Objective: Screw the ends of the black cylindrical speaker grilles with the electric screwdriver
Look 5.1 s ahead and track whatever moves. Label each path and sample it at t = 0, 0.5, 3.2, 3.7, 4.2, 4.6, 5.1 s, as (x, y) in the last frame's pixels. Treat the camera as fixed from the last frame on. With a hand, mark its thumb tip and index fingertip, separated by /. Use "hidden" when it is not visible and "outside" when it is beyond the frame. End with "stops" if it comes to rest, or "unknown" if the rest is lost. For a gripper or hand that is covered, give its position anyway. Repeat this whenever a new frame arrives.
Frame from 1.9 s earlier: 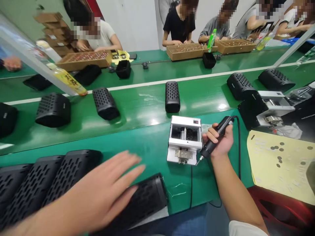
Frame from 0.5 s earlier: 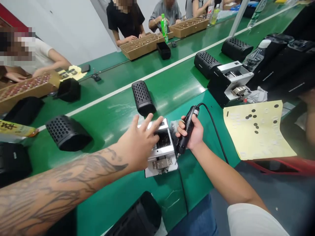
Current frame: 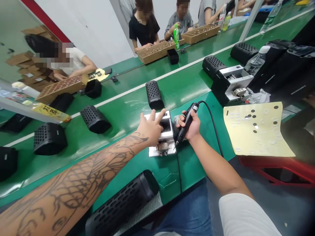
black electric screwdriver: (187, 123) (188, 123) hidden hidden (172, 190) (158, 152) (149, 188)
black perforated speaker housing: (123, 205) (123, 205) (123, 205) (123, 205) (132, 200) (138, 194) (138, 191)
black perforated speaker housing: (95, 119) (95, 119) outside outside stops
left hand: (155, 143)/(161, 132) (162, 142)/(167, 113) outside outside (130, 226)/(104, 220) (129, 218)/(112, 194) (128, 219)/(110, 194)

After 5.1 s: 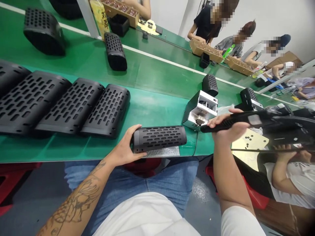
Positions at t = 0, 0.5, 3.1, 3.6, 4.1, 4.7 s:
black electric screwdriver: (236, 121) (228, 138) hidden hidden (231, 139) (239, 112)
black perforated speaker housing: (159, 138) (161, 138) (168, 142) (168, 142) (167, 145) (154, 146)
right hand: (250, 124)/(230, 113) (233, 148)/(212, 132) unknown

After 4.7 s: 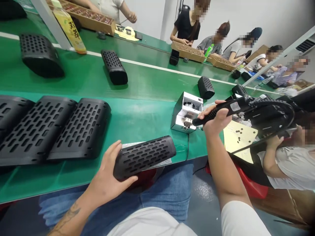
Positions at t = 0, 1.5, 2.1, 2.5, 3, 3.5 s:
black electric screwdriver: (221, 111) (205, 154) (213, 112) (223, 123) (181, 165) (177, 165)
black perforated speaker housing: (145, 157) (151, 150) (149, 152) (152, 150) stops
left hand: (134, 169)/(124, 144) (137, 167)/(125, 139) (137, 167)/(126, 143) (139, 168)/(127, 142) stops
right hand: (227, 108)/(216, 105) (197, 171)/(185, 156) (216, 110)/(207, 108) (231, 124)/(213, 115) (180, 189)/(165, 157) (158, 189)/(156, 167)

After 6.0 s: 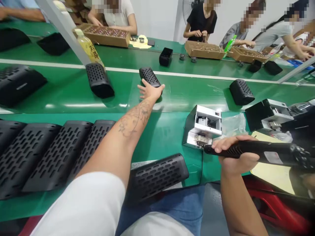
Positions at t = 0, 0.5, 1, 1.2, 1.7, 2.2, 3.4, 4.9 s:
black electric screwdriver: (256, 151) (248, 144) (235, 153) (278, 220) hidden outside outside (296, 214)
black perforated speaker housing: (155, 177) (155, 177) (155, 177) (155, 177) (158, 174) (158, 175) (138, 135) (176, 105)
black perforated speaker housing: (150, 80) (147, 95) (143, 115) (141, 116) (143, 113) (143, 113) (143, 113) (158, 167)
left hand: (164, 86)/(143, 81) (156, 102)/(145, 94) (148, 141)/(136, 117) (141, 157)/(141, 137) (149, 195)/(140, 169) (149, 195)/(141, 171) (128, 157)/(105, 126) (147, 186)/(164, 155)
right hand: (257, 159)/(238, 139) (246, 149)/(235, 134) (233, 151)/(225, 140) outside/(240, 179) unknown

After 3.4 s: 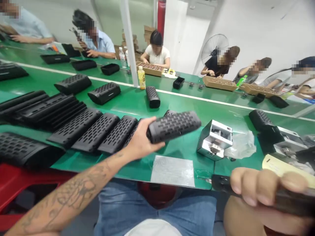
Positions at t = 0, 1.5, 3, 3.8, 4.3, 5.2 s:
black electric screwdriver: (271, 195) (276, 173) (235, 174) (254, 174) (207, 171) (221, 226)
black perforated speaker housing: (174, 127) (197, 117) stops
black perforated speaker housing: (169, 113) (178, 159) (175, 164) (179, 164) (179, 164) (176, 165)
left hand: (163, 141)/(156, 117) (168, 171)/(183, 150) (173, 175)/(189, 160) (166, 180)/(164, 150) (167, 179)/(165, 149) (181, 201)/(185, 199)
right hand: outside/(275, 176) (273, 171)/(253, 157) (227, 181)/(218, 167) (259, 175)/(241, 160) (194, 176)/(195, 167) outside/(232, 233)

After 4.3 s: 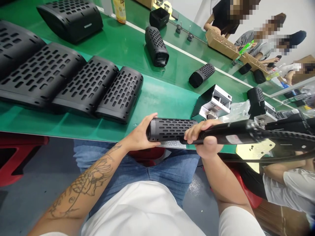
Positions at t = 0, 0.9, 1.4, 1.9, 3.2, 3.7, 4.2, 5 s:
black electric screwdriver: (224, 134) (243, 187) (243, 195) (253, 187) (220, 138) (213, 136) (232, 123) (250, 111)
left hand: (159, 143)/(157, 114) (179, 162)/(181, 160) (177, 167)/(181, 166) (171, 166)/(177, 154) (161, 144)/(157, 117) (162, 144)/(158, 116) (159, 140)/(157, 118) (161, 143)/(159, 118)
right hand: (208, 139)/(203, 130) (254, 229)/(260, 194) (259, 226)/(264, 220) (266, 213)/(244, 177) (213, 152)/(204, 133) (199, 152)/(197, 141) unknown

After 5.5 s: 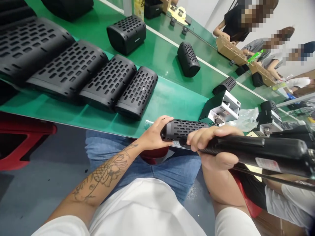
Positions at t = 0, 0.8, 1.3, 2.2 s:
black electric screwdriver: (246, 150) (214, 138) (209, 141) (251, 115)
left hand: (172, 144)/(174, 119) (174, 145)/(175, 119) (174, 144)/(174, 119) (174, 136)/(184, 118)
right hand: (234, 165)/(217, 141) (187, 147)/(191, 137) (179, 147)/(187, 139) (247, 108)/(241, 111)

